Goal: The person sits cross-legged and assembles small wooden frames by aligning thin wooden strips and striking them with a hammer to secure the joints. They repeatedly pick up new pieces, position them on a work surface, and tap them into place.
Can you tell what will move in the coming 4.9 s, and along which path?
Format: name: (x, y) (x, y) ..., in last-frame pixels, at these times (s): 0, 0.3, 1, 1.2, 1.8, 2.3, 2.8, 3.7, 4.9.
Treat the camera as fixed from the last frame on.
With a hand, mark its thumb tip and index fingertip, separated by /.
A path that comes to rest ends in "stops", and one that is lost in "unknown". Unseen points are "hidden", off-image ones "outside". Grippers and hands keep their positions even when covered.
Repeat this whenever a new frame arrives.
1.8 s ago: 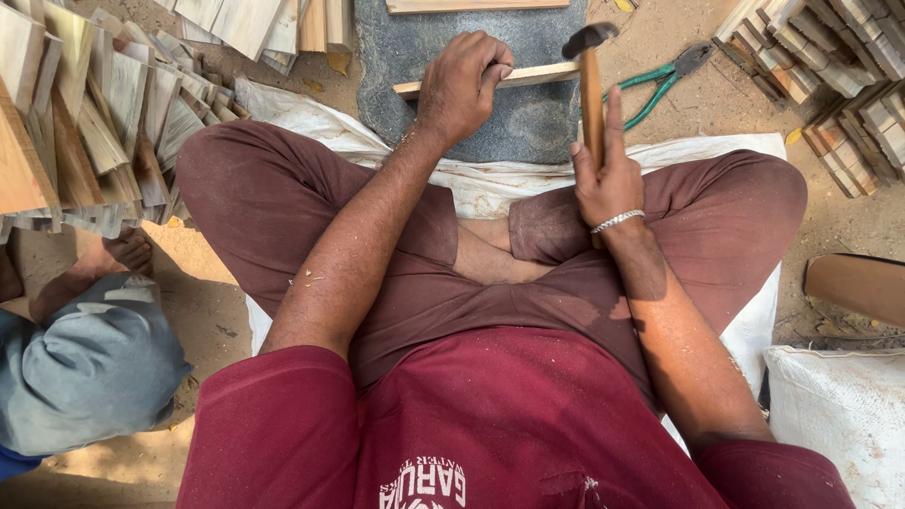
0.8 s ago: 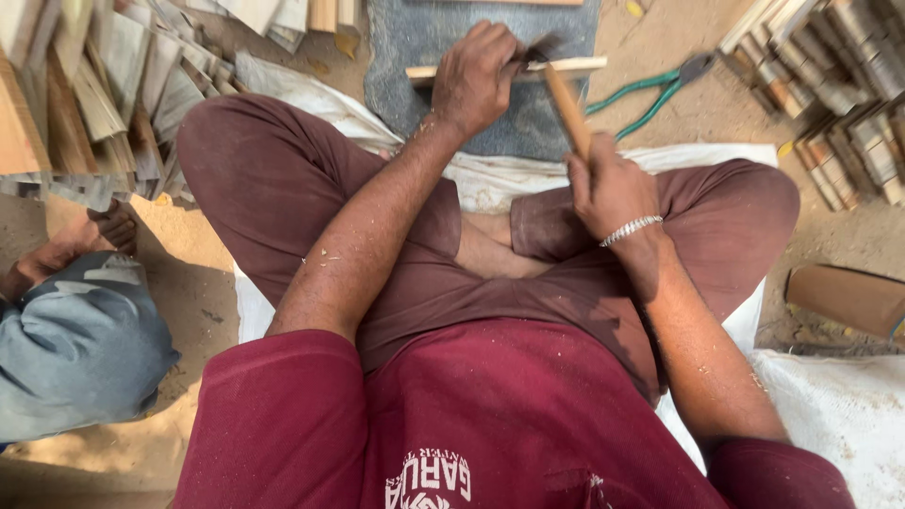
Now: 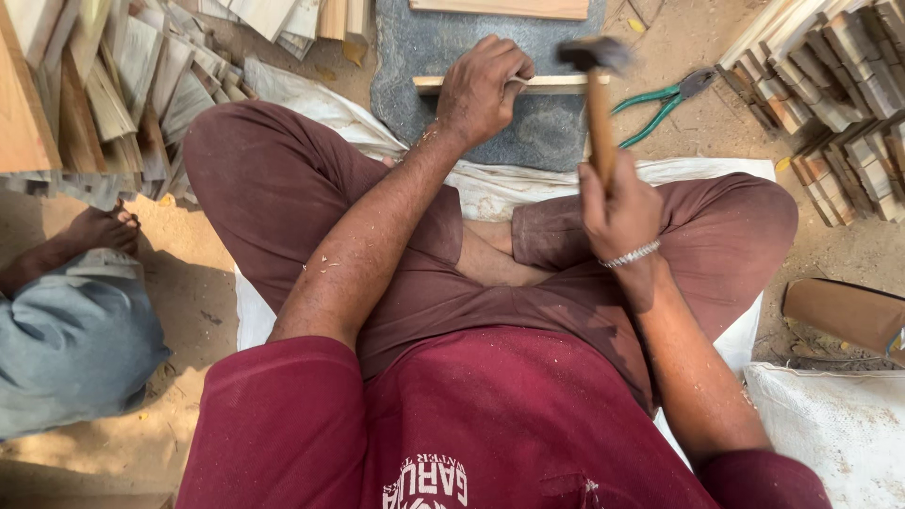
claw hammer with wooden handle: (600, 124) (586, 122) (591, 121) (603, 86) (587, 116) (564, 87) (619, 82) (592, 63) (600, 64)
pale yellow wooden slat piece: (512, 83) (509, 80) (508, 82) (503, 80) (507, 87) (504, 87) (499, 105) stops
pinkish wooden plank: (499, 7) (499, 7) (499, 7) (499, 7) (499, 7) (499, 7) (515, 34) (504, 33) (513, 36)
left hand: (520, 74)/(523, 68) (522, 73)/(522, 68) (515, 80)/(520, 44) (515, 82)/(516, 46) (511, 79)/(521, 41) (508, 86)/(505, 61) (493, 68)/(495, 28) (451, 64)/(424, 28) (462, 57)/(427, 8)
right hand: (584, 163)/(600, 159) (587, 160)/(606, 159) (594, 151)/(612, 151) (587, 134)/(615, 134) (577, 151)/(599, 155) (555, 114)/(576, 120) (579, 105)/(596, 101) (561, 99)/(591, 76) (559, 92)/(593, 78)

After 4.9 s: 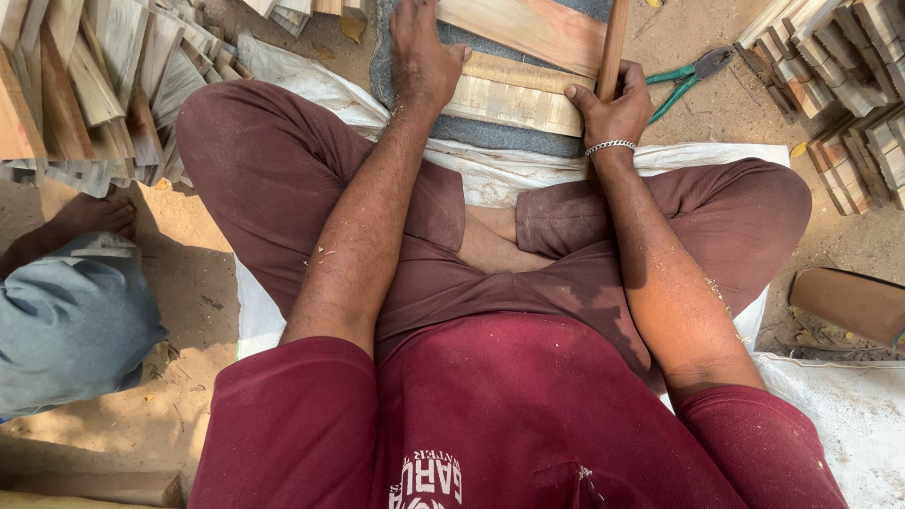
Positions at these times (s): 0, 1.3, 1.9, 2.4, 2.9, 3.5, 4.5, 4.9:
claw hammer with wooden handle: (612, 57) (699, 42) (664, 57) (634, 69) (598, 63) (660, 122) (676, 161) (649, 139)
pale yellow wooden slat piece: (509, 96) (508, 93) (515, 92) (510, 110) (503, 92) (530, 111) (519, 99) (498, 17)
pinkish wooden plank: (520, 25) (530, 22) (530, 22) (531, 41) (502, 21) (540, 98) (535, 84) (515, 74)
left hand: (467, 47)/outside (506, 134)/(533, 59) (509, 136)/(544, 68) (504, 53)/outside (475, 68)/outside (443, 88)/(462, 74) (446, 90)/(464, 69) (471, 117)/(475, 57)
right hand: (567, 86)/(604, 72) outside outside (609, 61)/(621, 62) (573, 65)/(583, 62) (622, 120)/(633, 126) (626, 203)/(646, 191) (619, 160)/(619, 168)

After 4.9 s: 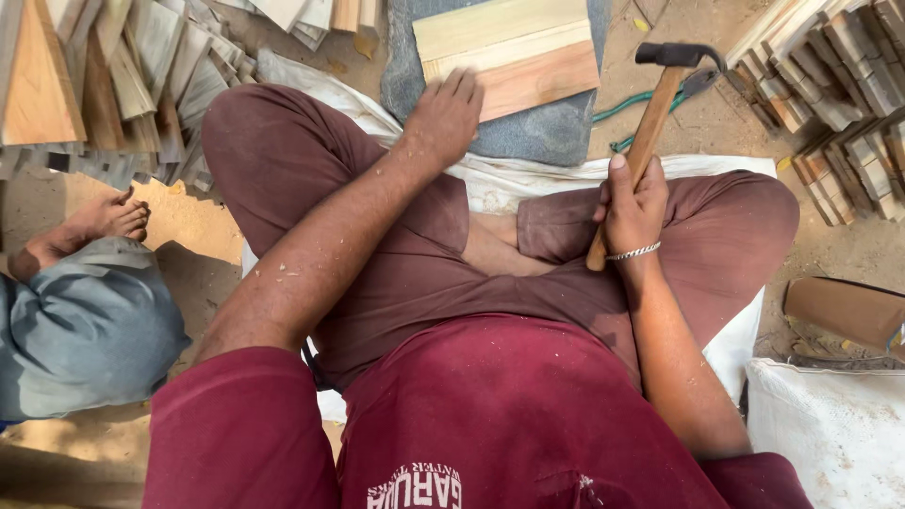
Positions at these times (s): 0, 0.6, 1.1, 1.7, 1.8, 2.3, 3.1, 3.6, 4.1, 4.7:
claw hammer with wooden handle: (646, 136) (539, 114) (565, 176) (655, 142) (682, 164) (725, 168) (678, 137) (721, 149) (623, 109) (542, 155)
pale yellow wooden slat piece: (501, 31) (492, 27) (557, 55) (561, 94) (561, 90) (671, 39) (640, 58) (631, 36) (569, 60) (595, 75)
pinkish wooden plank: (518, 82) (508, 78) (529, 105) (555, 115) (551, 118) (610, 61) (591, 61) (571, 67) (546, 89) (554, 153)
left hand: (475, 124)/(480, 68) (478, 118)/(478, 43) (486, 81)/(496, 45) (481, 107)/(491, 95) (469, 106)/(478, 98) (616, 67)/(617, 36) (609, 64)/(598, 51) (573, 53)/(564, 40) (491, 98)/(487, 80) (492, 55)/(500, 49)
right hand: (619, 156)/(619, 164) (534, 144)/(557, 144) (558, 192)/(568, 195) (643, 181)/(660, 181) (655, 190)/(663, 195) (699, 204)/(687, 195) (674, 181)/(672, 191) (683, 192)/(680, 190) (630, 155)/(647, 158) (656, 177)/(679, 142)

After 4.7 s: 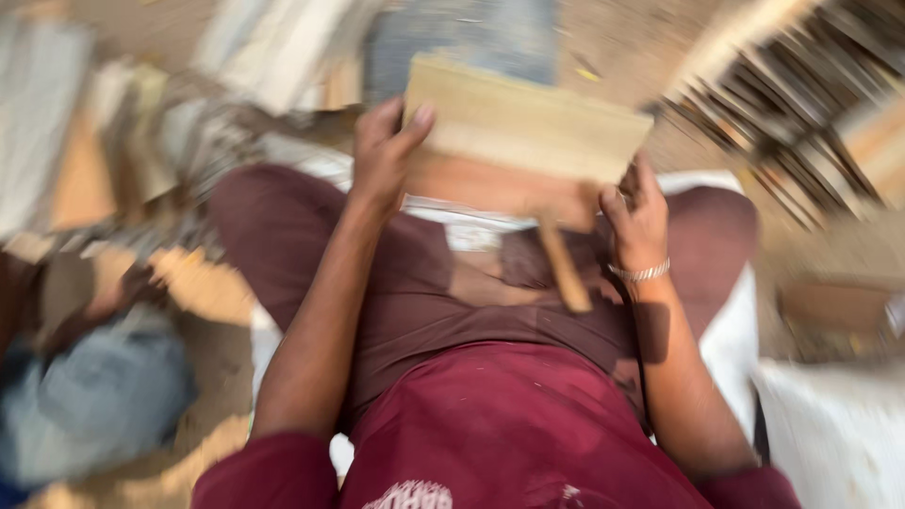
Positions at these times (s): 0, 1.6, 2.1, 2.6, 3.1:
whitish wooden strip: hidden (314, 53) (303, 62) (483, 79) (471, 133)
cream wooden strip: hidden hidden (279, 59) (322, 51) (442, 117)
greyish wooden strip: hidden hidden hidden (294, 49) (429, 83)
left hand: (435, 116)/(443, 110) (264, 49)/(210, 35) (292, 67)/(243, 43) (334, 64)/(291, 28) (421, 121)/(414, 75)
right hand: (597, 196)/(614, 165) (321, 119)/(341, 94) (292, 104)/(327, 81) (462, 145)/(491, 124) (443, 184)/(455, 187)

